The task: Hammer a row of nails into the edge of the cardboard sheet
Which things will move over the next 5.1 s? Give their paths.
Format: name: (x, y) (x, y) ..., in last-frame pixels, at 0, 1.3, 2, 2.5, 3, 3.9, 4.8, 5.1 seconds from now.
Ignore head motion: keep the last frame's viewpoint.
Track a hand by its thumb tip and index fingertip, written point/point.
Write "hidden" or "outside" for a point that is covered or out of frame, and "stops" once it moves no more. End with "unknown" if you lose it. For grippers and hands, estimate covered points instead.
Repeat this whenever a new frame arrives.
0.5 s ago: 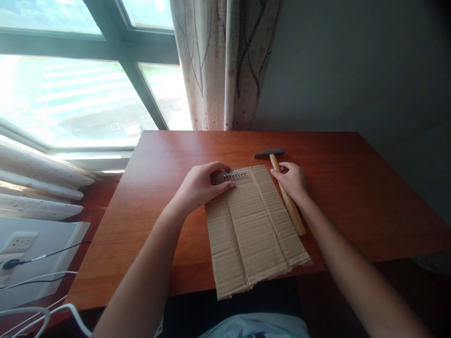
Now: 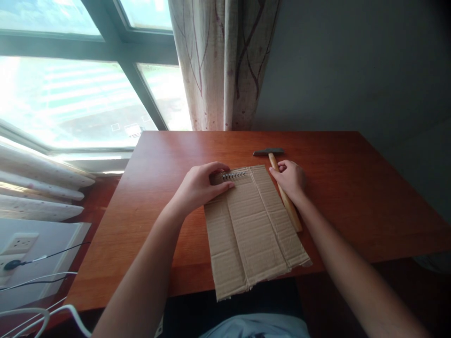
cardboard sheet with a row of nails: (252, 228) (248, 224) (304, 195) (320, 178) (319, 174) (327, 174) stops
left hand: (232, 185)/(228, 174) (225, 226)/(224, 206) (292, 198)/(287, 185) (313, 182)/(308, 172) (316, 174)/(307, 164) (242, 183)/(240, 171) (239, 195)/(249, 185) (238, 194)/(248, 186)
right hand: (272, 168)/(276, 169) (276, 204)/(258, 201) (330, 188)/(318, 187) (341, 176)/(330, 179) (344, 168)/(334, 175) (227, 173)/(225, 185) (228, 181)/(223, 201) (228, 181)/(224, 201)

